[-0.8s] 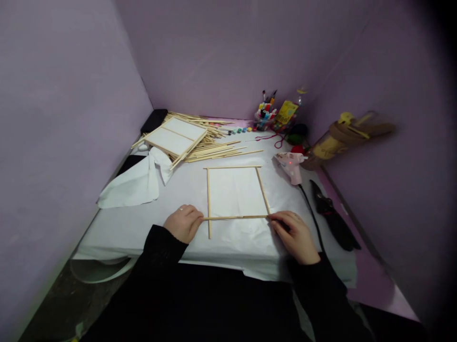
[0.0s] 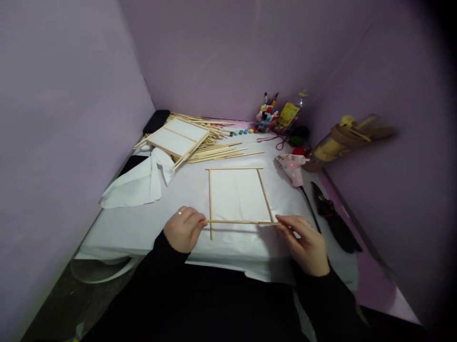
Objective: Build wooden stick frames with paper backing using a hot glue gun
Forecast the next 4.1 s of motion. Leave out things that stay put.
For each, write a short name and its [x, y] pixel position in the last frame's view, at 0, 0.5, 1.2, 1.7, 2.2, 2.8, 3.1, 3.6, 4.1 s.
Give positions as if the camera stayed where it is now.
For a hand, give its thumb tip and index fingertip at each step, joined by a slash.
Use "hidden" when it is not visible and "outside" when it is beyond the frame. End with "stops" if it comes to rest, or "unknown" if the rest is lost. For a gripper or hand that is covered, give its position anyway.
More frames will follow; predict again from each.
loose wooden stick: [241, 222] [247, 221] [242, 220] [243, 220] [242, 218] [241, 219] [241, 220] [238, 221] [252, 221]
left hand: [203, 220]/[205, 222] [217, 231]/[214, 202] [212, 230]/[212, 204] [219, 219]/[219, 219] [217, 215]/[216, 217] [215, 216]/[215, 219] [215, 217]/[215, 219] [197, 221]/[199, 221] [248, 222]/[246, 223]
right hand: [280, 228]/[274, 218] [288, 225]/[283, 221] [277, 222]/[273, 220] [274, 222]/[270, 218] [265, 236]/[267, 239] [268, 235]/[267, 222] stops

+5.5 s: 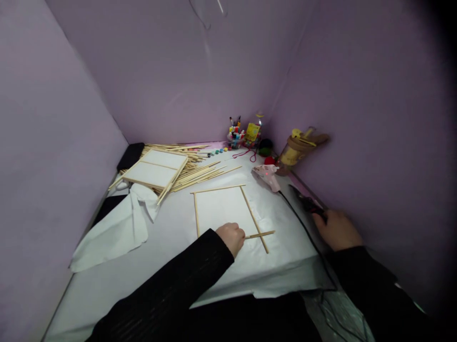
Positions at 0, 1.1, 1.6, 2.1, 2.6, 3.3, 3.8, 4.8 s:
loose wooden stick: [250, 237] [252, 236] [251, 235] [252, 235] [252, 228] [248, 212] [246, 210] [246, 216]
black pruning shears: [312, 207] [301, 279] [290, 279] [286, 273] [296, 269] [289, 245] [285, 241] [281, 239]
left hand: [242, 237]/[240, 241] [242, 236]/[241, 238] [243, 236]/[241, 238] [242, 235]/[242, 239] [246, 233]/[241, 235] [240, 222]/[238, 225] [237, 220]/[236, 225] [238, 223]/[235, 228]
right hand: [316, 214]/[321, 220] [303, 297]/[306, 299] [291, 273]/[291, 299] [284, 272]/[292, 299] [291, 275]/[307, 295] [285, 257]/[294, 251] [290, 261]/[281, 250] [284, 261]/[270, 238]

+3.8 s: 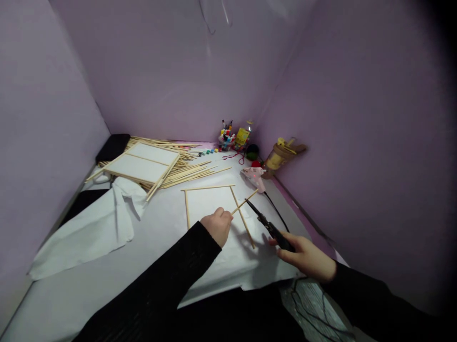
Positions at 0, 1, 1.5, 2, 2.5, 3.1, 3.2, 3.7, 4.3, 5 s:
loose wooden stick: [238, 207] [239, 212] [239, 213] [239, 214] [237, 210] [224, 195] [223, 195] [217, 190] [211, 193] [224, 199]
black pruning shears: [275, 234] [273, 232] [272, 232] [272, 231] [269, 225] [269, 199] [285, 193] [287, 205] [293, 208] [293, 208]
left hand: [230, 217]/[227, 222] [232, 219]/[228, 224] [231, 219]/[227, 225] [232, 221]/[228, 226] [230, 216]/[227, 222] [219, 202]/[218, 205] [218, 202]/[217, 205] [211, 198]/[213, 201] [210, 200]/[210, 205] [223, 205]/[223, 210]
right hand: [277, 252]/[268, 244] [273, 252]/[260, 233] [272, 252]/[260, 234] [270, 243]/[268, 226] [266, 238]/[265, 234] [265, 209]/[270, 208] [279, 201]/[284, 199] [285, 212]/[286, 201] [224, 214]/[223, 217] [310, 282]/[293, 264]

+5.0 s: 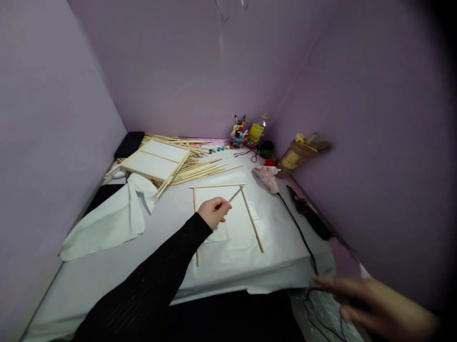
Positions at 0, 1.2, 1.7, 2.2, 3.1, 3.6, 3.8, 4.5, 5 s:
loose wooden stick: [232, 199] [229, 240] [230, 240] [232, 239] [230, 239] [230, 239] [230, 239] [233, 229] [233, 229]
left hand: [230, 206]/[231, 210] [202, 249]/[202, 238] [200, 243]/[201, 242] [199, 241]/[201, 241] [199, 244]/[202, 241] [200, 244]/[203, 242] [201, 242]/[203, 240] [194, 268]/[194, 251] [202, 253]/[204, 245]
right hand: [324, 297]/[305, 276] [258, 233]/[255, 233] [256, 234]/[252, 233] [262, 242]/[256, 236] [258, 242]/[253, 235] [258, 242]/[252, 236] [257, 242]/[252, 236] [265, 254]/[262, 248] [268, 236]/[262, 235]

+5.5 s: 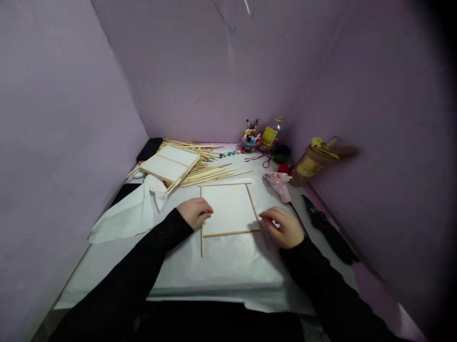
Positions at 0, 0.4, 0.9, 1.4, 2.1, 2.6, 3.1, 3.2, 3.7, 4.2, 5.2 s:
left hand: [207, 216]/[211, 217] [201, 204]/[202, 204] [210, 240]/[207, 234] [208, 235]/[204, 236] [201, 236]/[202, 235] [202, 235]/[204, 238] [202, 235]/[204, 239] [202, 235]/[204, 239] [203, 236]/[203, 239] [204, 237]/[203, 239] [199, 208]/[200, 201]
right hand: [267, 221]/[261, 221] [266, 224]/[261, 226] [262, 229]/[257, 228] [262, 230]/[257, 230] [266, 229]/[260, 228] [262, 230]/[256, 229] [261, 230]/[256, 230] [262, 230]/[257, 229] [261, 230]/[256, 229] [261, 229]/[256, 229] [269, 217]/[263, 210]

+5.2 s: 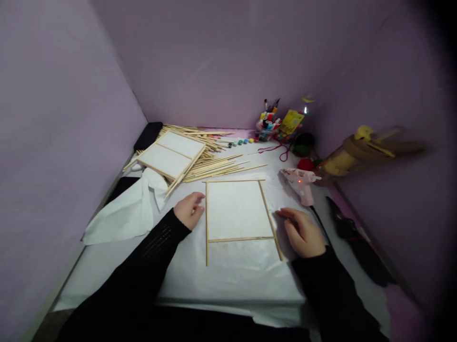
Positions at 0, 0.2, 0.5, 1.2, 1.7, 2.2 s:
loose wooden stick: [241, 239] [241, 239] [245, 242] [242, 246] [247, 268] [249, 275]
three-sided stick frame with white paper backing: [237, 209] [237, 209] [240, 211] [239, 213] [230, 212] [230, 215]
left hand: [204, 208]/[205, 199] [206, 207]/[200, 188] [211, 207]/[206, 195] [217, 211]/[214, 194] [204, 204]/[203, 188] [200, 205]/[204, 191]
right hand: [285, 223]/[279, 213] [281, 221]/[278, 209] [280, 222]/[277, 211] [274, 220]/[274, 206] [277, 224]/[275, 218] [266, 268]/[265, 267]

